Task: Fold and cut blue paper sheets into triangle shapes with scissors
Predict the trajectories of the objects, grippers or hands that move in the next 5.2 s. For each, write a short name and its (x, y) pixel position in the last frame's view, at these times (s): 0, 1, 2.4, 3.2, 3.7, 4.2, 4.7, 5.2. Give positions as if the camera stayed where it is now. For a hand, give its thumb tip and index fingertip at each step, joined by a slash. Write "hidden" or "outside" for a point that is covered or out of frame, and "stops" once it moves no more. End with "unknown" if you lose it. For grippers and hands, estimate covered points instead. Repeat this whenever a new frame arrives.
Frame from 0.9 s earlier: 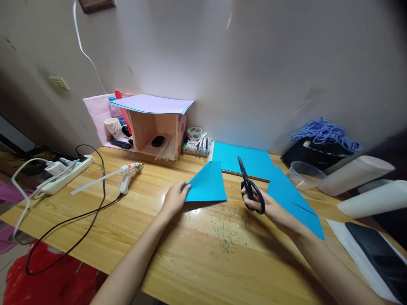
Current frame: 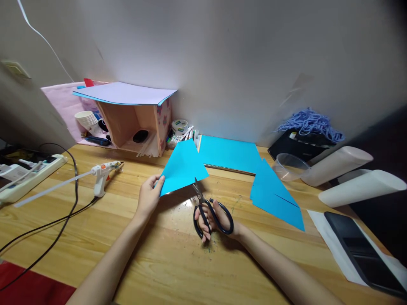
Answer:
blue paper sheet: (184, 168) (188, 171) (188, 169) (193, 170) (192, 172) (192, 172) (185, 177) (181, 185)
left hand: (166, 177)/(166, 180) (169, 180)/(169, 184) (168, 179)/(169, 182) (171, 182)/(172, 185) (172, 182)/(173, 185) (172, 182)/(173, 185) (175, 185)/(172, 188) (168, 181)/(168, 191)
right hand: (214, 200)/(198, 219) (212, 199)/(199, 218) (208, 205)/(200, 218) (212, 206)/(202, 218) (207, 206)/(203, 217) (205, 207)/(206, 216) (202, 209)/(207, 215) (203, 211)/(203, 224)

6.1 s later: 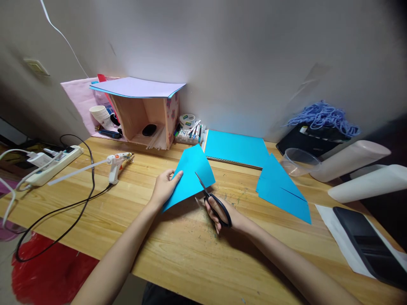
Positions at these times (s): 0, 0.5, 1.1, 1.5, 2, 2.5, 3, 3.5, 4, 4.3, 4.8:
black scissors: (211, 199) (213, 200) (213, 200) (214, 201) (212, 202) (212, 202) (212, 200) (211, 201) (208, 207) stops
blue paper sheet: (190, 176) (193, 179) (192, 182) (192, 182) (190, 186) (191, 191) (193, 193) (192, 193) (188, 205) (189, 208) (188, 209)
left hand: (182, 173)/(181, 177) (188, 177)/(186, 181) (190, 178)/(187, 184) (190, 179)/(189, 183) (185, 174)/(180, 184) (187, 175)/(186, 185) (189, 176)/(183, 188) stops
right hand: (208, 197)/(208, 210) (208, 197)/(206, 210) (209, 196)/(206, 209) (208, 197)/(209, 209) (207, 199)/(207, 212) (207, 199)/(210, 215) (207, 198)/(209, 213) (207, 199)/(208, 211) (204, 206)/(206, 219) stops

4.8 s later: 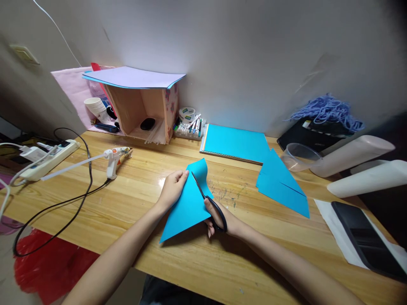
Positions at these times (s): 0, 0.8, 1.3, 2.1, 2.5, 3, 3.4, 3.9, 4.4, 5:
black scissors: (208, 202) (208, 201) (209, 201) (208, 200) (208, 200) (211, 193) (214, 182) (256, 158) (269, 159) (242, 165)
blue paper sheet: (188, 204) (189, 209) (189, 210) (190, 211) (190, 211) (190, 209) (189, 207) (230, 153) (238, 143) (240, 145)
small blue paper rectangle: hidden hidden hidden hidden hidden hidden (212, 186) (212, 186) (212, 188) (183, 169)
left hand: (188, 172)/(183, 184) (191, 173)/(188, 185) (192, 174)/(190, 184) (191, 173)/(187, 185) (192, 174)/(189, 186) (189, 172)/(184, 184) (186, 169)/(181, 181) (193, 175)/(197, 183) (206, 202)/(213, 189) (188, 175)/(184, 164)
right hand: (204, 201)/(204, 213) (205, 197)/(205, 216) (204, 198)/(204, 213) (202, 201)/(200, 210) (202, 201)/(200, 209) (204, 194)/(206, 204) (204, 201)/(209, 192) (239, 162)/(247, 163) (255, 152)/(259, 157) (239, 168)/(244, 172)

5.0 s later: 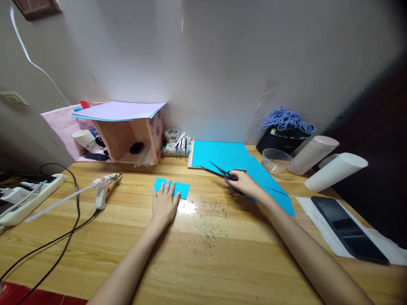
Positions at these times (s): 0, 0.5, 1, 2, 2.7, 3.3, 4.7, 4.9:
black scissors: (226, 176) (224, 197) (224, 197) (224, 197) (224, 197) (217, 189) (213, 199) (213, 199)
blue paper sheet: (267, 180) (267, 180) (259, 180) (241, 215) (198, 179) (173, 163) (187, 167) (187, 167)
small blue paper rectangle: (172, 188) (158, 185) stops
left hand: (179, 193)/(174, 183) (189, 199)/(191, 186) (203, 215)/(213, 205) (183, 193)/(197, 191) (178, 192)/(176, 201) (162, 182)/(163, 190) (171, 186)/(169, 199) (171, 186)/(169, 199)
right hand: (224, 180)/(229, 182) (234, 189)/(236, 187) (274, 181)/(268, 171) (240, 189)/(236, 187) (239, 177)/(235, 175) (218, 194)/(221, 190) (209, 192)/(207, 206) (209, 192)/(207, 207)

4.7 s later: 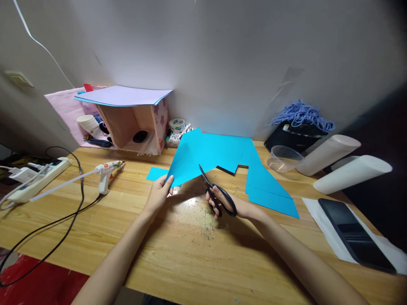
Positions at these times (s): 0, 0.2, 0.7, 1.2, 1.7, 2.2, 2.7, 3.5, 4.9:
blue paper sheet: (191, 158) (191, 159) (191, 159) (190, 159) (191, 160) (191, 159) (195, 163) (194, 164) (196, 169)

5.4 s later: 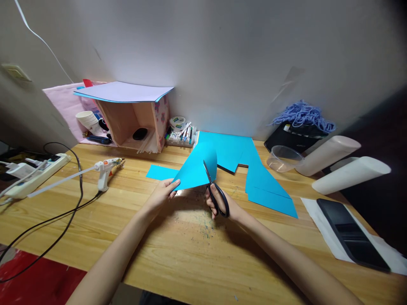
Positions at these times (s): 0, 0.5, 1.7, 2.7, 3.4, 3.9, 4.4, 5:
black scissors: (214, 190) (215, 189) (206, 203) (203, 206) stops
blue paper sheet: (197, 168) (200, 169) (185, 196) (183, 203) (184, 204) (184, 205) (185, 208) (185, 210)
left hand: (181, 180)/(174, 191) (182, 182)/(175, 192) (181, 181)/(179, 190) (180, 179)/(176, 189) (180, 180)/(177, 190) (183, 181)/(182, 190) (182, 179)/(180, 189) (185, 181)/(188, 191)
right hand: (210, 184)/(207, 197) (209, 184)/(208, 196) (201, 200)/(207, 219) (198, 204)/(201, 216) (196, 205)/(201, 214) stops

